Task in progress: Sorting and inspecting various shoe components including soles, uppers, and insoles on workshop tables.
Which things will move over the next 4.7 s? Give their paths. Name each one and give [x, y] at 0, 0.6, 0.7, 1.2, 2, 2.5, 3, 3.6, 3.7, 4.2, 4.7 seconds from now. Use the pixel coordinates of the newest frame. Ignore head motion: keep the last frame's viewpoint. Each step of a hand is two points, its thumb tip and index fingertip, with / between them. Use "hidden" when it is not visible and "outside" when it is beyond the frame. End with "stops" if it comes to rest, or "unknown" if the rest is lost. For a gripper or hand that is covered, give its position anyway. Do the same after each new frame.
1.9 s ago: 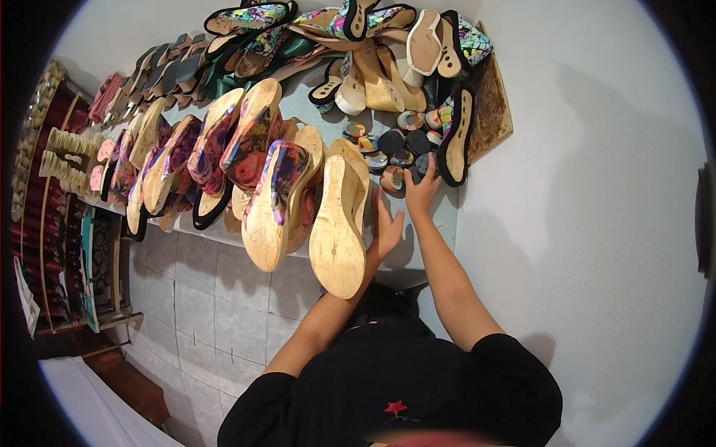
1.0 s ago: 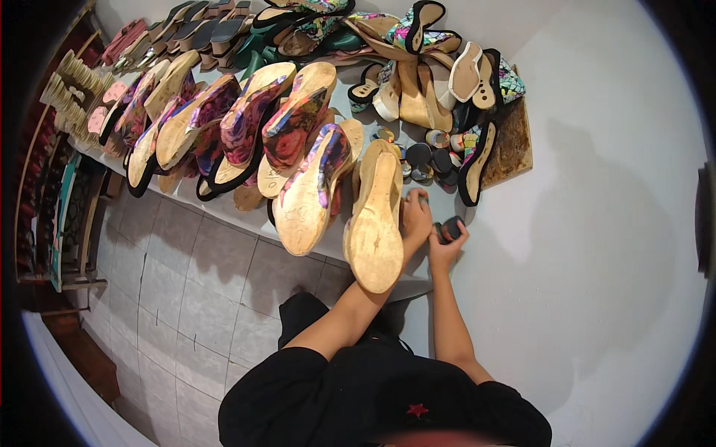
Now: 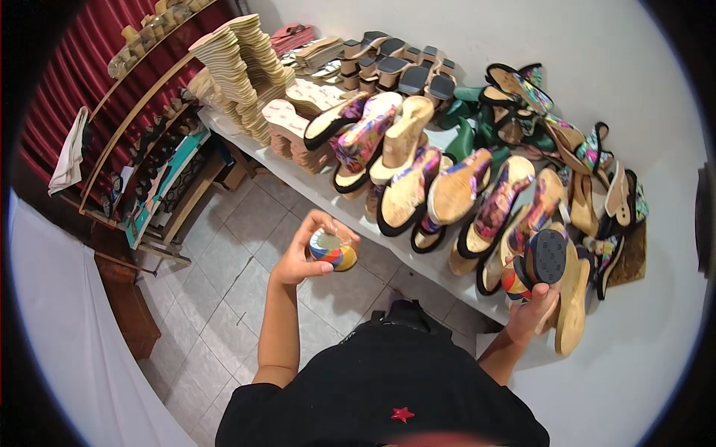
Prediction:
multicolored patchwork heel with olive tip: [332, 250] [212, 127] [222, 105] [314, 34] [351, 69] [351, 55] [310, 48] [270, 72] hidden hidden hidden
blue patchwork heel with black base: [545, 257] [371, 74] [347, 58] [261, 4] [319, 15] [303, 3] [327, 22] [290, 50] stops
orange and blue patchwork heel: [516, 279] [452, 170] [421, 146] [373, 49] [367, 62] [364, 42] [323, 35] [283, 71] stops
glossy beige heel piece: hidden hidden hidden [346, 88] [346, 88] [346, 88] [355, 100] [363, 110] [361, 109] [344, 92] [336, 107]
left hand: [331, 273]/[330, 230] [204, 139]/[223, 115] [212, 113]/[232, 98] [323, 39]/[323, 41] [365, 56]/[371, 66] [348, 33]/[371, 47] [304, 29]/[331, 39] [269, 63]/[301, 77] [269, 64]/[301, 79] stops
right hand: [546, 288]/[553, 239] [459, 155]/[502, 148] [422, 128]/[482, 123] [358, 46]/[387, 29] [364, 66]/[373, 52] [384, 37]/[381, 43] [377, 63]/[379, 70] [371, 124]/[383, 115] [369, 122]/[381, 114] [357, 96]/[360, 97] [342, 116]/[352, 110]

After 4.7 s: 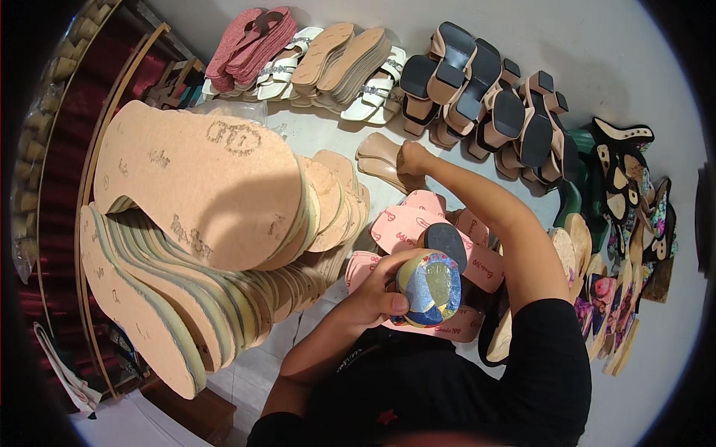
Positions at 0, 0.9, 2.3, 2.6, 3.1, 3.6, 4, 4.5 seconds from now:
multicolored patchwork heel with olive tip: hidden hidden [394, 299] [402, 301] [386, 313] [385, 302] [387, 287] [410, 272]
blue patchwork heel with black base: [443, 244] [443, 244] [443, 244] [470, 209] [429, 155] [406, 151] [411, 154] [411, 154]
orange and blue patchwork heel: [428, 286] [426, 276] [394, 259] [407, 262] [397, 277] [395, 270] [399, 248] [440, 211]
glossy beige heel piece: [381, 151] [377, 154] [333, 131] stops
glossy beige heel piece: [383, 171] [379, 171] [334, 147] stops
left hand: [405, 306]/[438, 254] [399, 289]/[432, 249] [341, 266]/[423, 234] [362, 263]/[431, 231] [364, 291]/[407, 251] [376, 287]/[405, 249] [377, 251]/[401, 224] [396, 228]/[422, 222]
right hand: [399, 169]/[408, 152] [399, 186]/[404, 165] [464, 250]/[408, 189] [470, 212]/[447, 171] [424, 136]/[425, 161] [407, 134]/[418, 152] [414, 136]/[428, 151] [450, 233]/[430, 176]

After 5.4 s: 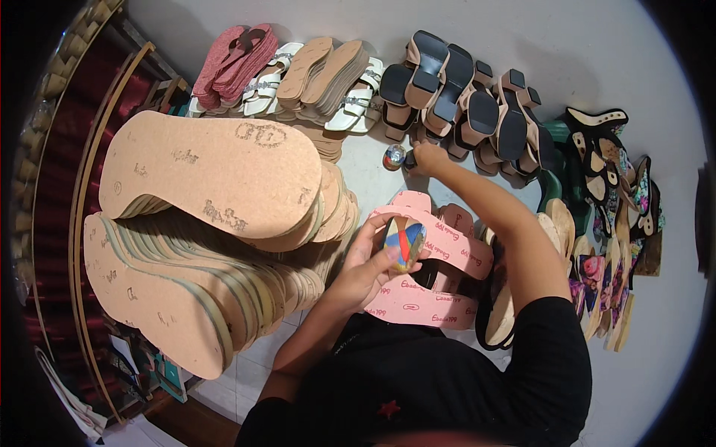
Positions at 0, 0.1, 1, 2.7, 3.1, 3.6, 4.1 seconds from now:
multicolored patchwork heel with olive tip: [404, 242] [404, 234] [441, 166] [449, 190] hidden hidden hidden
left hand: [399, 251]/[399, 216] [390, 233]/[401, 214] [405, 255]/[416, 231] [453, 365]/[440, 372] [542, 443]/[527, 439] [584, 394]/[586, 395] [634, 356]/[634, 358]
right hand: [411, 173]/[419, 145] [412, 165]/[420, 140] [442, 179]/[445, 159] [463, 207]/[466, 179] [565, 408]/[583, 393] [586, 412]/[592, 405] [634, 344]/[635, 339]

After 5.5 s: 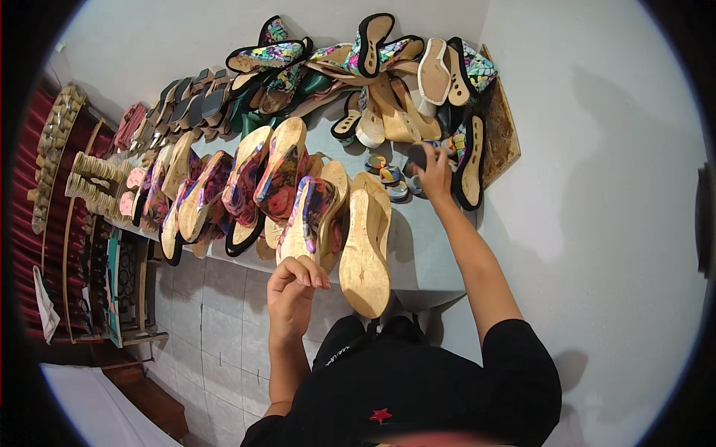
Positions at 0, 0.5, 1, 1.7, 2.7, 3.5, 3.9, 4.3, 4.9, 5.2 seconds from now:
olive and blue patchwork heel: hidden hidden [193, 253] [98, 272] [91, 168] [140, 147] [106, 146] stops
pale yellow and blue heel with black base: [418, 155] [422, 151] [359, 142] [115, 282] [106, 195] [121, 180] [129, 174] [127, 160] [180, 160] [185, 166]
dark patchwork heel with black base: hidden hidden hidden [121, 285] [107, 208] [111, 192] [120, 189] [121, 186] [116, 183] [116, 183]
left hand: [306, 278]/[303, 283] [306, 273]/[305, 275] [261, 265]/[265, 247] [107, 297]/[113, 273] [98, 199]/[110, 190] [110, 178]/[122, 170] [118, 172]/[128, 167] [120, 167]/[129, 165] [115, 178]/[122, 174] [112, 182]/[123, 176]
right hand: [415, 170]/[420, 147] [426, 162]/[430, 139] [367, 163]/[380, 118] [100, 288]/[103, 257] [157, 136]/[165, 133] [216, 147]/[224, 142] [182, 143]/[194, 142] [120, 169]/[121, 160] [175, 155]/[183, 152] [182, 162]/[188, 158]

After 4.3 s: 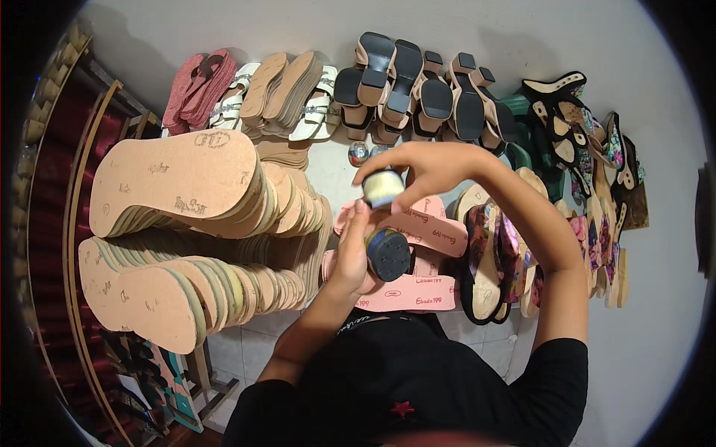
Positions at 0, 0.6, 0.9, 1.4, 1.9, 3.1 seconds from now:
pale yellow and blue heel with black base: [383, 187] [368, 172] [361, 180] stops
dark patchwork heel with black base: [388, 254] [373, 250] [364, 248] [369, 229] [379, 189] [359, 150]
left hand: [354, 202]/[386, 197] [350, 234]/[373, 223] [359, 251]/[366, 224] [357, 231]/[357, 212] [361, 222]/[356, 199] [367, 248]/[376, 235]
right hand: [396, 214]/[358, 183] [366, 164]/[375, 159] [361, 174]/[370, 168] [356, 156]/[363, 154] [385, 209]/[363, 177] [366, 165]/[354, 139]

